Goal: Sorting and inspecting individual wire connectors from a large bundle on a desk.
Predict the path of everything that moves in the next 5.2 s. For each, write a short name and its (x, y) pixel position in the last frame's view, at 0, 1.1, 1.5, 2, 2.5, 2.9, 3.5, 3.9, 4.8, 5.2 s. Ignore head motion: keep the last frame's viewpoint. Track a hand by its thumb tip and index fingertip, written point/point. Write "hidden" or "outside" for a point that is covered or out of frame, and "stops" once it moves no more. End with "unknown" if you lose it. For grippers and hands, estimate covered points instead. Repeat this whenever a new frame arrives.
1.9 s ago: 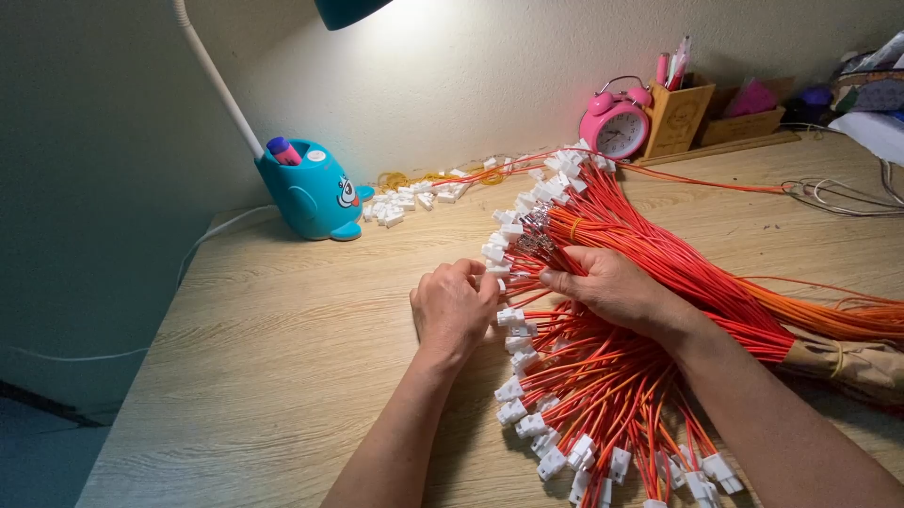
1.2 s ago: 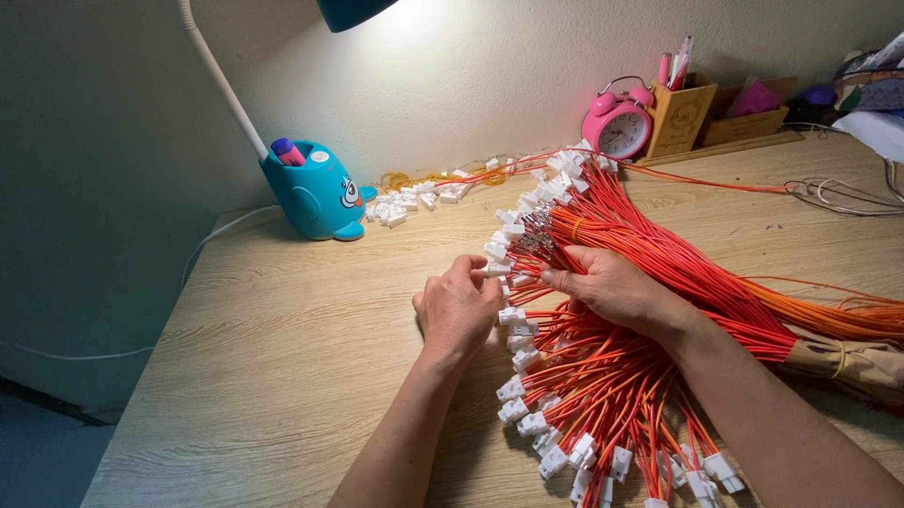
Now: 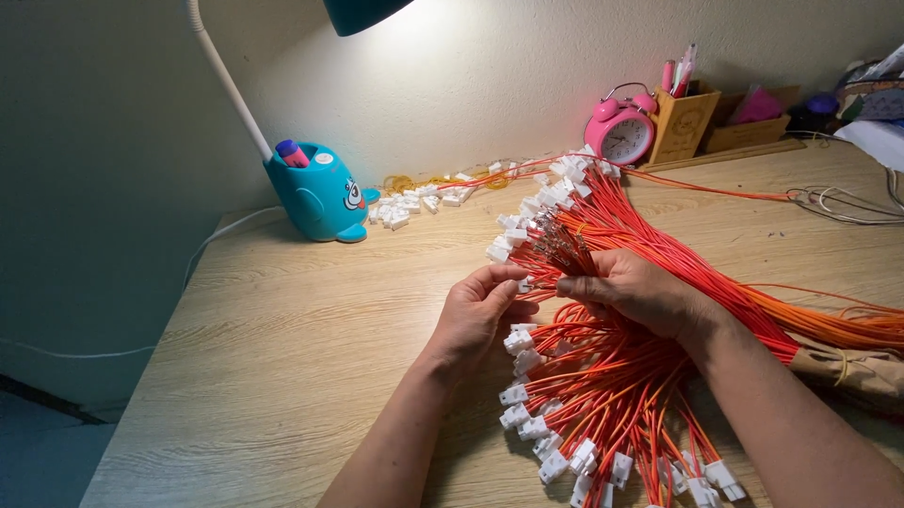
white connector on red wires: (525, 284) (508, 276) (526, 285) (518, 283) (524, 285) (524, 284) (532, 290) (526, 301) hidden hidden
left hand: (515, 282)/(528, 276) (498, 274)/(514, 269) (511, 278)/(530, 291) (501, 273)/(523, 289) (511, 278)/(525, 289) (512, 278)/(526, 289) (521, 279)/(534, 293) (524, 295)/(524, 299) (517, 277)/(527, 280) (522, 286)/(527, 283)
right hand: (562, 281)/(572, 300) (559, 275)/(553, 277) (557, 274)/(560, 289) (557, 283)/(560, 292) (557, 284)/(564, 301) (560, 283)/(564, 297) (551, 284)/(557, 299) (561, 275)/(560, 283) (555, 282)/(549, 291) (556, 273)/(553, 283)

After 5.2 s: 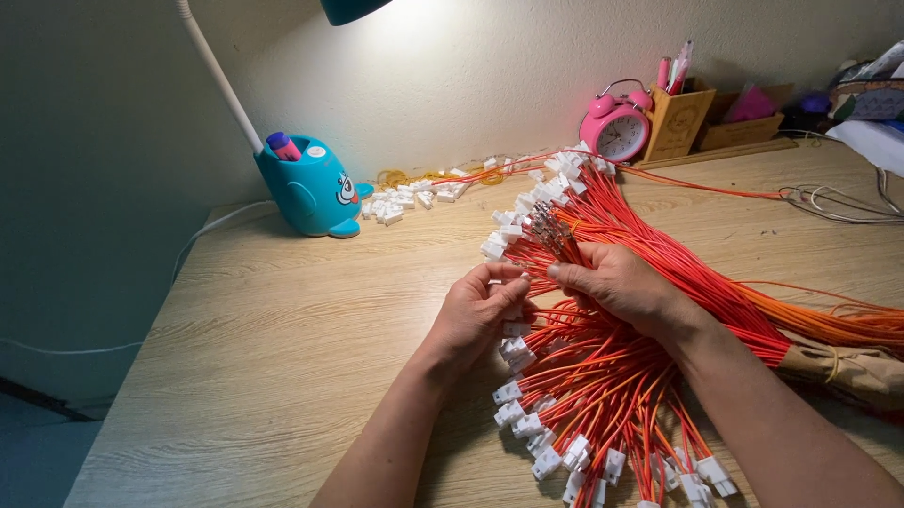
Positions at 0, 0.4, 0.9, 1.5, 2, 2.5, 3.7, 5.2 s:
left hand: (519, 281)/(524, 278) (525, 314)/(519, 318) (498, 310)/(493, 295) (498, 304)/(494, 287) (496, 269)/(487, 259) (503, 250)/(495, 239) (526, 281)/(531, 276) (516, 279)/(531, 273)

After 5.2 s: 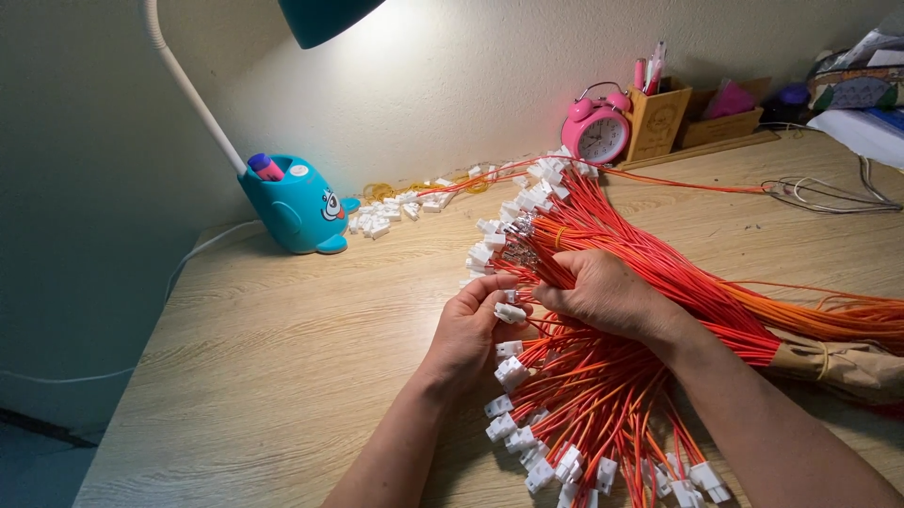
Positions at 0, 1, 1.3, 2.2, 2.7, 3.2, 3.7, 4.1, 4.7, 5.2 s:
bunch of orange wires with metal terminals: (549, 271) (546, 277) (545, 273) (543, 262) (541, 266) (561, 248) (547, 264) stops
left hand: (502, 289)/(517, 282) (510, 293)/(528, 290) (511, 295)/(526, 292) (514, 333)/(530, 316) (502, 283)/(508, 275) (498, 284)/(509, 295) (499, 284)/(508, 284) stops
right hand: (534, 292)/(534, 290) (526, 300)/(529, 289) (529, 292)/(526, 291) (536, 282)/(533, 285) (534, 285)/(526, 290) (544, 264)/(539, 262) (533, 287)/(528, 296) (533, 288)/(527, 298) (530, 286)/(524, 288) (531, 287)/(526, 285)

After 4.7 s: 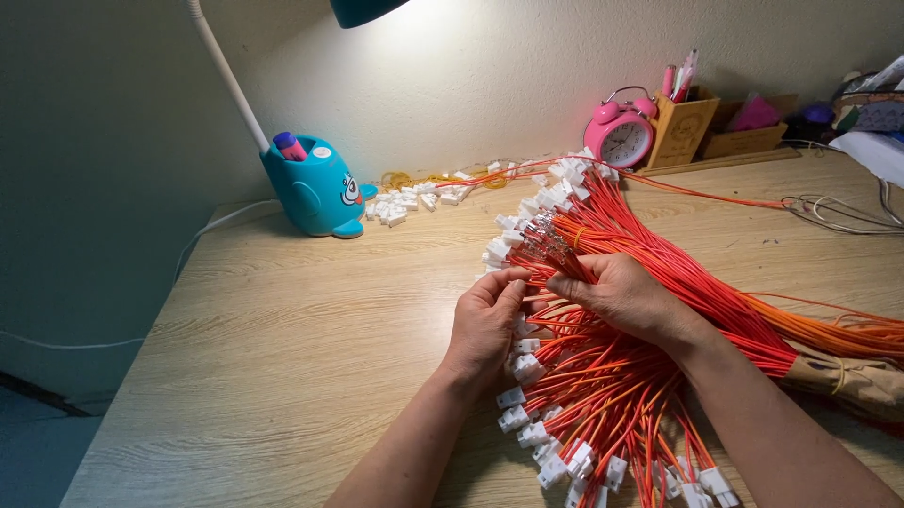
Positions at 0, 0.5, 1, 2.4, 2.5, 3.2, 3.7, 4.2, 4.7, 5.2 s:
white connector on red wires: (525, 289) (526, 286) hidden (518, 323) stops
white connector on red wires: hidden hidden hidden (488, 307) (487, 306) (499, 294) (508, 286) (509, 292) stops
left hand: (518, 279)/(531, 274) (516, 279)/(526, 274) (515, 278)/(528, 282) (500, 323)/(502, 303) (498, 322)/(500, 304) (492, 309)/(490, 307) (504, 284)/(514, 282) (499, 276)/(511, 299) stops

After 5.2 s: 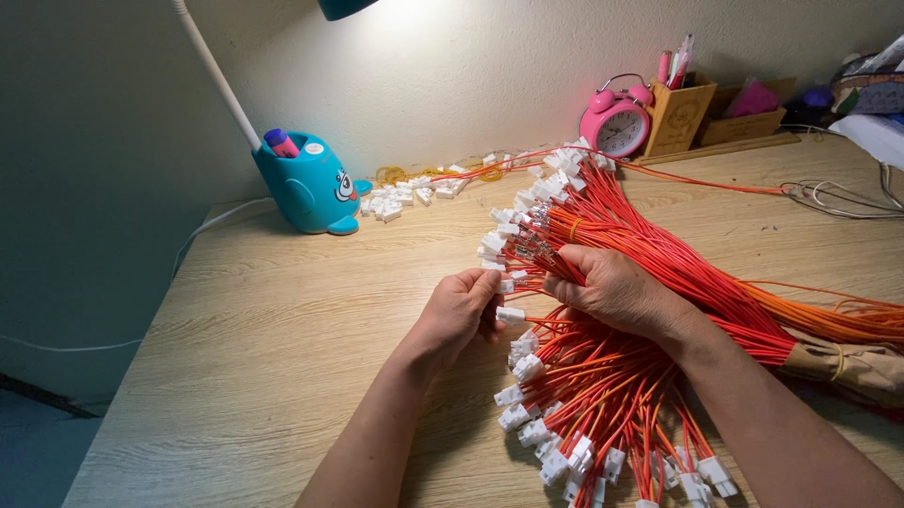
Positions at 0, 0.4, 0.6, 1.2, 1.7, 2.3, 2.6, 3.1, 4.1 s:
left hand: (494, 271)/(508, 291) (507, 273)/(518, 291) (509, 275)/(520, 291) (507, 276)/(525, 286) (512, 274)/(520, 296) (517, 284)/(527, 280) (514, 277)/(525, 289) stops

